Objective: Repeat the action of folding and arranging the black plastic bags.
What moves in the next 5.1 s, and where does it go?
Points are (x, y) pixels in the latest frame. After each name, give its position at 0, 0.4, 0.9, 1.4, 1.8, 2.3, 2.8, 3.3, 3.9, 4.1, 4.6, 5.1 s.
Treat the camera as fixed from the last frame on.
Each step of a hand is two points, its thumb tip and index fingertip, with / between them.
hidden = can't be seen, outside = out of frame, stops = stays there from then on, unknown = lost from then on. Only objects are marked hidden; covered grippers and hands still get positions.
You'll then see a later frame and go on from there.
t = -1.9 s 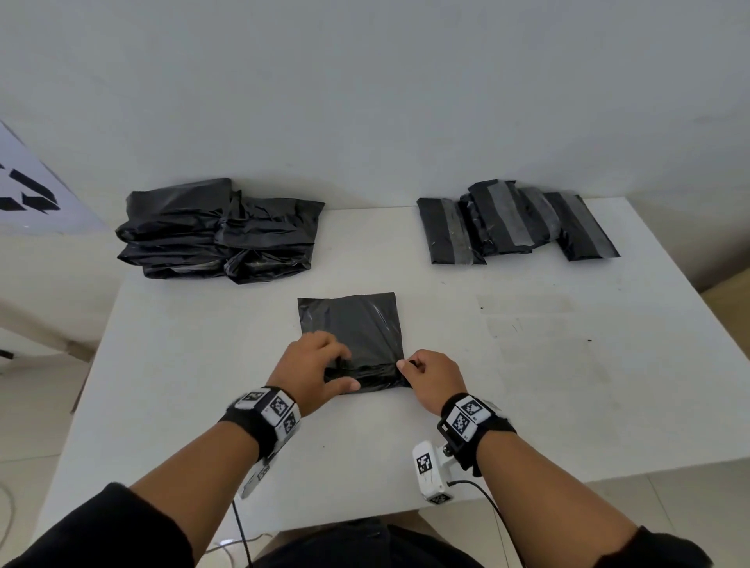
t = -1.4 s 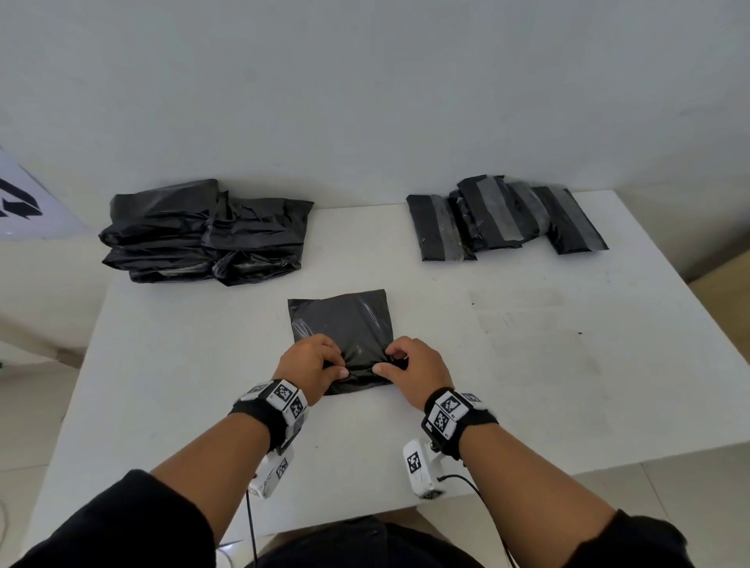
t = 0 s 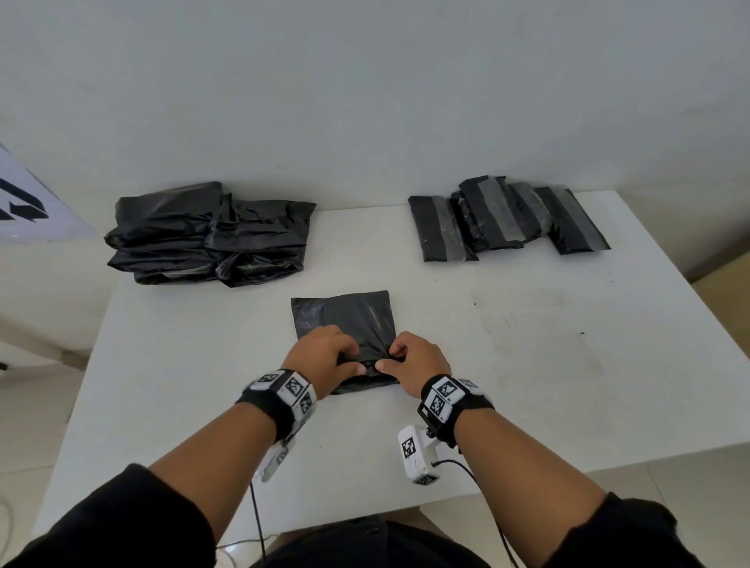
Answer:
small black plastic bag: (346, 338) (368, 330) (416, 307) (429, 299) (425, 302) (427, 302) (422, 302) stops
strip of clear tape: (519, 299) hidden hidden hidden hidden (524, 278) (520, 265) (452, 295) (425, 324) stops
left hand: (363, 366)/(356, 353) (376, 361)/(375, 346) (421, 338)/(421, 325) (434, 328)/(427, 321) (427, 332)/(428, 318) (427, 331)/(426, 319) (426, 326)/(433, 329) (424, 296)/(415, 298) (391, 315)/(390, 302) (391, 317)/(391, 302) (389, 320)/(391, 303) (395, 332)/(387, 295)
right hand: (377, 362)/(392, 355) (441, 352)/(449, 359) (545, 322)/(547, 322) (550, 299)/(569, 298) (563, 294)/(560, 296) (556, 266)/(558, 270) (539, 264)/(545, 264) (489, 283)/(488, 284) (468, 323)/(471, 325) (469, 327)/(471, 329) (468, 333)/(471, 334) (461, 330)/(469, 332)

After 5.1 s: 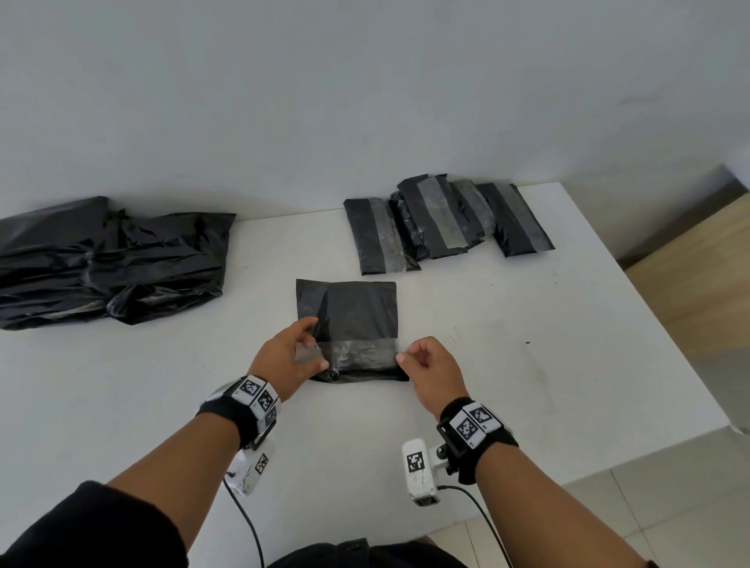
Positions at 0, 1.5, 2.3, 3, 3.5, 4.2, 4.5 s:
small black plastic bag: (349, 329) (344, 340) (340, 341) stops
strip of clear tape: (356, 354) (350, 366) (350, 364) (347, 366) (342, 365) (340, 366) (349, 366)
left hand: (326, 363)/(317, 321) (297, 350)/(293, 371) (304, 350)/(279, 352) (335, 356)/(316, 361) (315, 390)/(310, 371) (322, 398)/(299, 345) (348, 408)/(341, 355)
right hand: (400, 355)/(408, 357) (411, 359)/(412, 378) (401, 352)/(408, 361) (376, 341)/(385, 360) (378, 345)/(386, 366) (387, 351)/(390, 357) (365, 382)/(385, 351)

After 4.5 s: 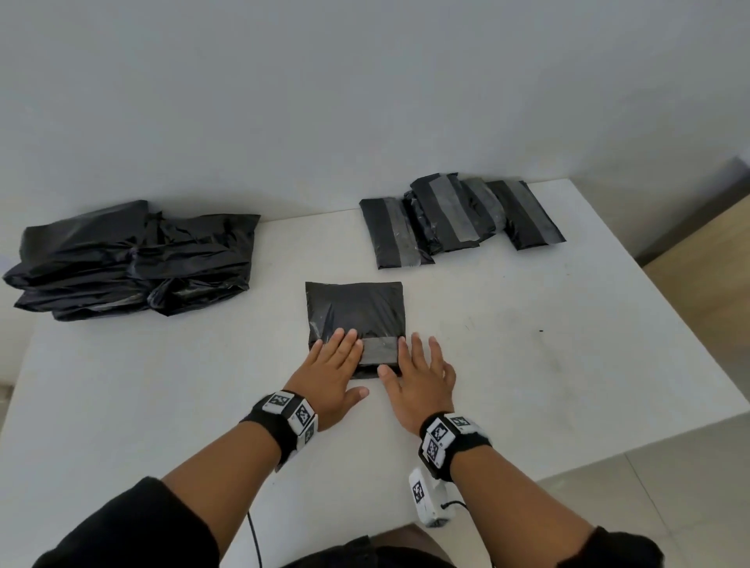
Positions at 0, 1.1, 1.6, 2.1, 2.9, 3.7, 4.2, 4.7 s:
small black plastic bag: (356, 327) (353, 329) (390, 232) (385, 217) (392, 222) stops
larger black plastic bag: (199, 247) (199, 247) (199, 247) (199, 247) (199, 247) (262, 317) (276, 368) (268, 358)
strip of clear tape: (369, 350) (341, 353) (374, 253) (374, 236) (395, 232) stops
left hand: (369, 388)/(361, 341) (300, 378)/(297, 356) (319, 333)/(316, 313) (327, 319)/(318, 292) (205, 317)/(203, 295) (203, 329)/(215, 314) (206, 409)/(233, 387) (285, 439)/(284, 387)
right hand: (384, 365)/(402, 338) (335, 353)/(367, 322) (377, 252)/(400, 233) (376, 222)/(392, 210) (267, 339)/(271, 315) (332, 329)/(336, 309) (311, 377)/(273, 359) (301, 383)/(287, 364)

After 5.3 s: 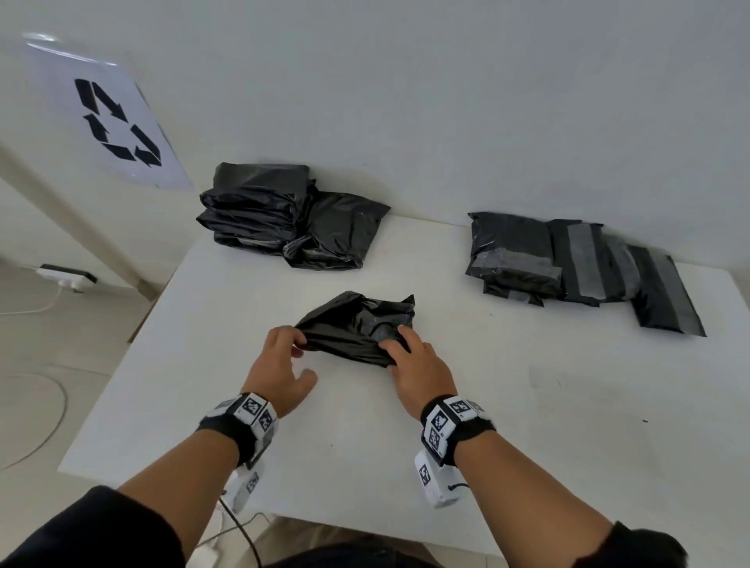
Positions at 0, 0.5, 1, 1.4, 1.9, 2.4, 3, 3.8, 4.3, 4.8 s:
larger black plastic bag: (357, 329) (361, 343) (356, 351) (355, 366) (354, 354) (357, 350) (367, 367) (385, 356) (395, 353) (391, 356)
left hand: (313, 371)/(308, 346) (309, 367)/(314, 329) (331, 325)/(334, 297) (326, 318)/(331, 318) (325, 315)/(324, 294) (296, 331)/(286, 339) (322, 327)/(319, 302) (324, 343)/(321, 347) (329, 361)/(323, 355) (337, 380)/(318, 367)
right hand: (397, 367)/(383, 345) (424, 380)/(399, 349) (396, 317)/(411, 304) (388, 332)/(390, 322) (368, 335)/(415, 293) (382, 343)/(418, 311) (384, 338)/(375, 318) (415, 365)/(448, 365) (456, 390)/(472, 378) (469, 397)/(467, 392)

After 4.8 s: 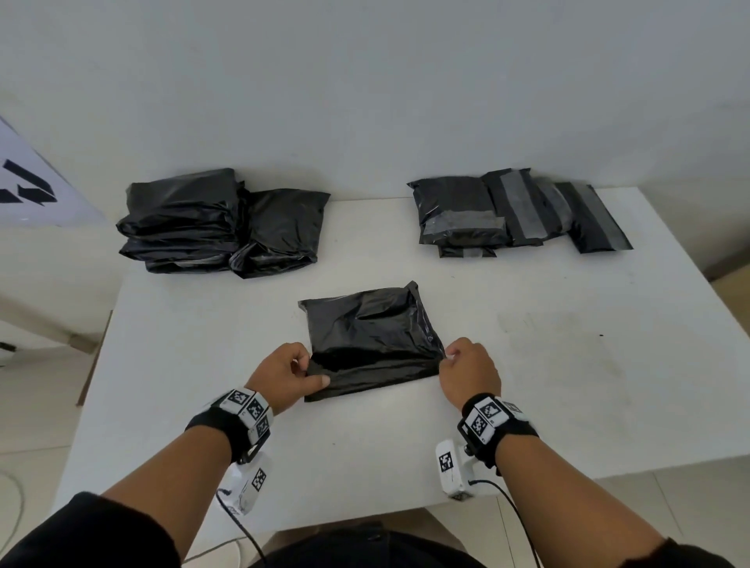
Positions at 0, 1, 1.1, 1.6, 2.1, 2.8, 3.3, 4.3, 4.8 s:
larger black plastic bag: (369, 341) (368, 352) (367, 352) (353, 346) (354, 346) (356, 345) (350, 357) (338, 356) (335, 333)
left hand: (323, 379)/(301, 372) (336, 328)/(327, 303) (337, 328)/(328, 300) (324, 317)/(312, 278) (322, 320)/(321, 306) (333, 333)/(312, 300) (330, 324)/(328, 292) (319, 423)/(316, 376) (286, 401)/(300, 362)
right hand: (451, 358)/(448, 354) (449, 278)/(448, 290) (427, 272)/(432, 286) (441, 309)/(417, 293) (411, 328)/(397, 308) (416, 311)/(416, 299) (398, 336)/(388, 329) (357, 320)/(334, 298) (374, 324)/(385, 307)

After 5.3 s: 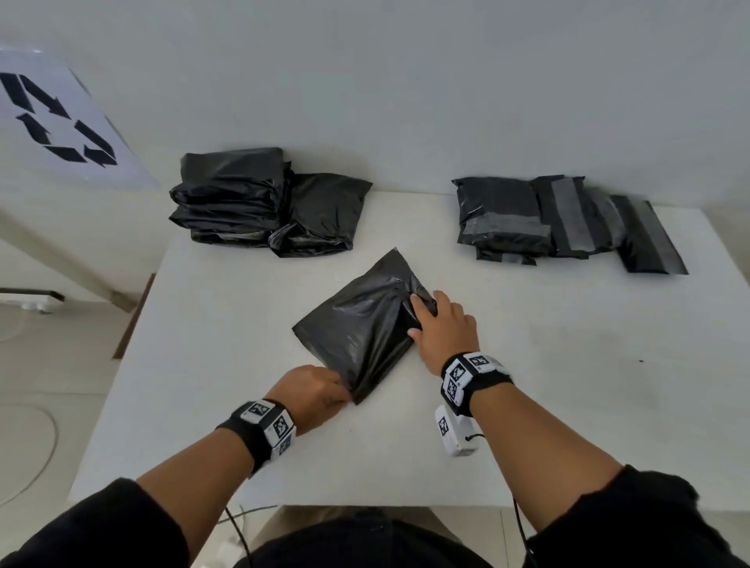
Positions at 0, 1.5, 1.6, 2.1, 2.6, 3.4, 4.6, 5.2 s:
larger black plastic bag: (367, 323) (373, 328) (374, 328) (374, 327) (376, 328) (375, 327) (368, 322) (372, 341)
left hand: (346, 409)/(347, 408) (326, 393)/(324, 396) (326, 389)/(323, 394) (332, 378)/(328, 379) (323, 390)/(336, 381) (326, 380)/(333, 375) (328, 346)/(329, 348) (321, 326)/(319, 335)
right hand: (411, 328)/(417, 295) (415, 408)/(421, 379) (418, 404)/(424, 376) (428, 394)/(416, 373) (433, 383)/(420, 356) (424, 366)/(430, 370) (428, 341)/(417, 339) (431, 322)/(426, 326)

